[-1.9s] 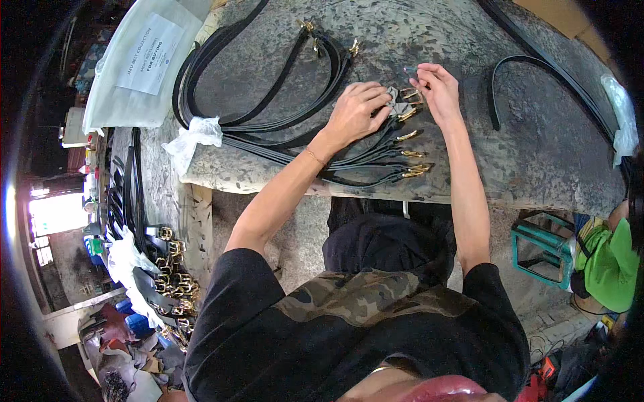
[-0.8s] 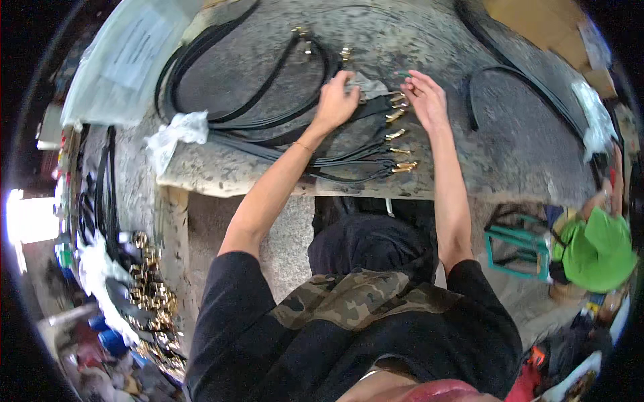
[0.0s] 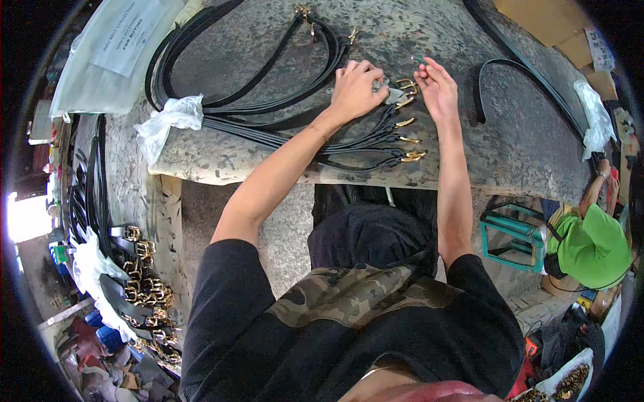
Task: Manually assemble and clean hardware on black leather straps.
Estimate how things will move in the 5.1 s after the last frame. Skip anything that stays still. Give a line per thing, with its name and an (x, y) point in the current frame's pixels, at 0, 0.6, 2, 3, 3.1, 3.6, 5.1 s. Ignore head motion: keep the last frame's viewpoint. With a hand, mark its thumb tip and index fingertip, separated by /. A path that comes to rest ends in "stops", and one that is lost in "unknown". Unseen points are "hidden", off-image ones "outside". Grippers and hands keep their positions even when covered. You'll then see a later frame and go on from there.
grey cloth rag: (387, 90) (369, 72) (343, 139) (453, 156) (470, 154) (495, 178) (344, 98)
green smouldering incense stick: (418, 59) (419, 59) (518, 185) (495, 180) (519, 189) (524, 221) (414, 50)
black leather belt with gold buckle: (307, 118) (372, 114) stops
black leather belt with gold buckle: (341, 55) (341, 55) (341, 55) (341, 55) (341, 55) (341, 55) (364, 68)
left hand: (386, 91)/(380, 83) (361, 68)/(353, 57) (350, 139)/(341, 133) (440, 161)/(453, 139) (459, 157)/(470, 138) (495, 216)/(501, 213) (352, 78)/(343, 66)
right hand: (430, 67)/(425, 59) (430, 67)/(426, 59) (510, 197)/(514, 193) (497, 190)/(499, 193) (513, 199)/(514, 203) (518, 231)/(517, 224) (427, 59)/(420, 52)

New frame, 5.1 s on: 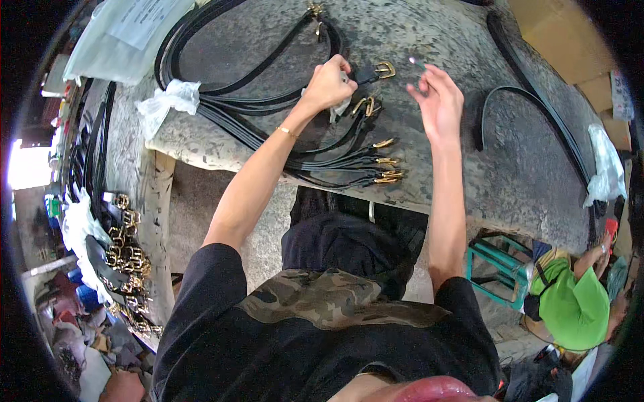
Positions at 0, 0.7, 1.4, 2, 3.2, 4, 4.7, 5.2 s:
grey cloth rag: (340, 104) (341, 106) (345, 104) (347, 106) (312, 98) stops
green smouldering incense stick: (418, 63) (384, 57) (365, 69) (370, 66) (384, 72) (382, 72) (376, 67) (378, 66)
left hand: (351, 84)/(345, 70) (354, 79)/(356, 75) (352, 68)/(349, 69) (356, 73)/(351, 70) (368, 79)/(365, 76) (364, 77)/(361, 73) (363, 78)/(354, 71) (360, 78)/(354, 71)
right hand: (429, 75)/(424, 67) (395, 60)/(391, 58) (373, 70)/(374, 66) (380, 68)/(379, 64) (392, 70)/(391, 69) (387, 71)/(387, 69) (384, 67)/(384, 63) (385, 66)/(386, 63)

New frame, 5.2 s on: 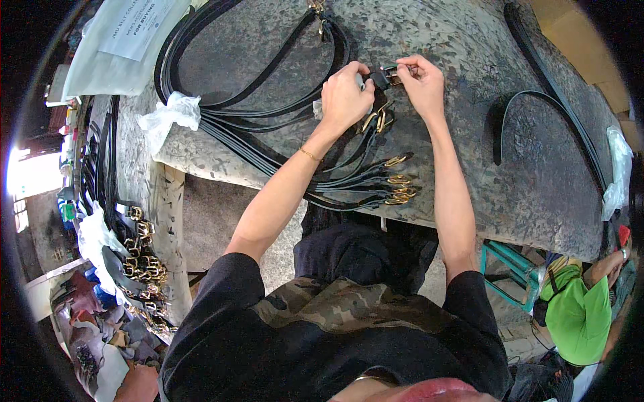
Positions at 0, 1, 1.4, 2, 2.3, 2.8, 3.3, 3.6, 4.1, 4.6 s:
grey cloth rag: (318, 108) (354, 119) (355, 117) (356, 114) (356, 114) (358, 108) (375, 87) (378, 86) (368, 71) (377, 78)
green smouldering incense stick: (389, 68) (406, 56) (403, 57) (381, 77) (381, 80) (388, 71) (404, 56) (414, 53) stops
left hand: (370, 83)/(363, 75) (362, 91)/(368, 78) (364, 89)/(364, 85) (360, 82)/(361, 79) (360, 82)/(360, 79) (358, 82)/(353, 72) (362, 85)/(367, 76) (368, 89)/(374, 74) (359, 77)/(363, 64) (372, 84)/(379, 71)
right hand: (398, 68)/(398, 64) (417, 59)/(414, 55) (415, 60)/(411, 55) (391, 76)/(390, 73) (390, 81)/(390, 76) (398, 70)/(395, 67) (416, 60)/(411, 55) (425, 59)/(420, 53) stops

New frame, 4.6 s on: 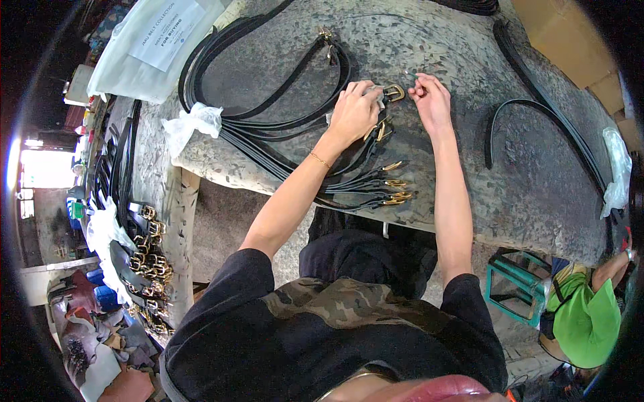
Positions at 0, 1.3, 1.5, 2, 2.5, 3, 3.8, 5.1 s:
grey cloth rag: (377, 96) (370, 105) (368, 104) (366, 105) (374, 114) (324, 131) (319, 129) (303, 141)
green smouldering incense stick: (413, 73) (413, 74) (411, 74) (408, 75) (400, 77) (383, 97) (393, 90) (487, 205)
black leather belt with gold buckle: (381, 96) (380, 98) (379, 97) (379, 99) (380, 100) (378, 105) (376, 103) (369, 103)
left hand: (373, 102)/(379, 90) (374, 106)/(373, 95) (369, 103)/(365, 100) (368, 107)/(367, 98) (369, 120)/(365, 109) (364, 129)/(362, 124) (356, 126)/(358, 116) (349, 138)/(351, 132)
right hand: (422, 78)/(417, 75) (423, 78)/(418, 74) (420, 78)/(415, 75) (419, 78)/(414, 75) (411, 79)/(407, 74) (391, 95)/(392, 92) (401, 89)/(400, 88) (488, 217)/(490, 213)

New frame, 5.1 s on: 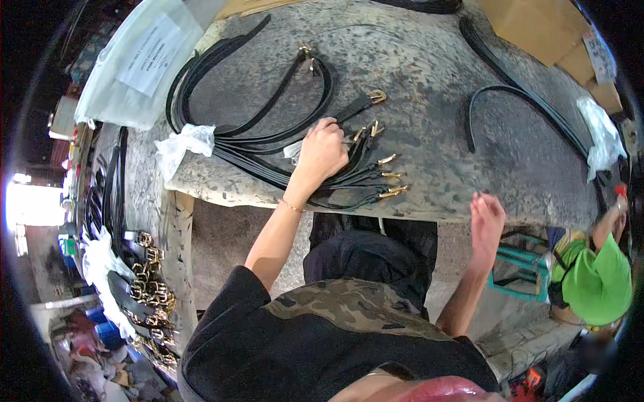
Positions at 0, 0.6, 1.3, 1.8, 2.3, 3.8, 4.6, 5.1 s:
grey cloth rag: (295, 151) (360, 121) (354, 118) (350, 118) (349, 126) (312, 172) (358, 126) (368, 119)
green smouldering incense stick: (477, 188) (483, 207) (489, 212) (481, 209) (498, 206) (372, 120) (382, 100) (391, 87)
black leather belt with gold buckle: (354, 108) (369, 112) (369, 111) (364, 110) (365, 119) (362, 125) (370, 119) (368, 124)
left hand: (339, 143)/(339, 137) (356, 125)/(358, 109) (353, 123)/(355, 106) (350, 122)/(350, 104) (347, 132)/(347, 116) (353, 158)/(362, 135) (348, 130)/(349, 119) (365, 134)/(361, 120)
right hand: (479, 199)/(481, 195) (484, 217)/(484, 215) (485, 226)/(490, 220) (482, 222)/(483, 218) (498, 216)/(500, 209) (378, 117)/(376, 112) (388, 97)/(386, 95) (397, 90)/(393, 86)

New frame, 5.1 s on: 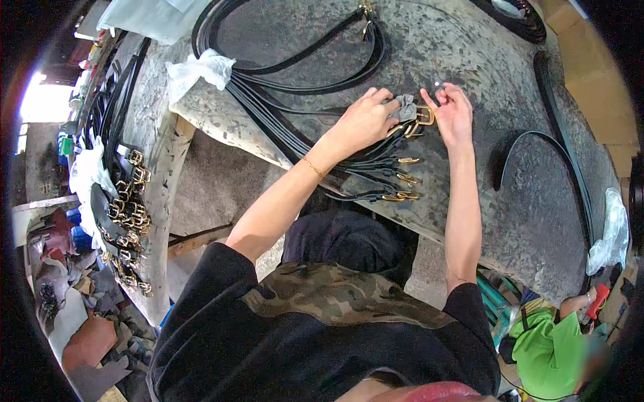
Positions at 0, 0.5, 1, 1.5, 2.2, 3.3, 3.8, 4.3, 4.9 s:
grey cloth rag: (404, 108) (366, 117) (362, 134) (362, 137) (362, 135) (362, 142) (362, 150) (321, 122) (321, 123)
green smouldering incense stick: (442, 85) (446, 83) (500, 225) (517, 247) (483, 248) (502, 209) (457, 101) (408, 107) (409, 108)
left hand: (396, 122)/(397, 106) (358, 101)/(355, 100) (380, 119)/(395, 104) (380, 121)/(395, 104) (378, 120)/(393, 103) (381, 123)/(396, 105) (380, 131)/(391, 112) (371, 139)/(378, 120) (373, 141)/(379, 122)
right hand: (446, 91)/(444, 85) (453, 92)/(449, 84) (494, 235)/(499, 227) (507, 258)/(512, 253) (477, 261)/(482, 256) (496, 223)/(502, 216) (474, 111)/(471, 103) (415, 106)/(413, 100) (416, 110)/(415, 101)

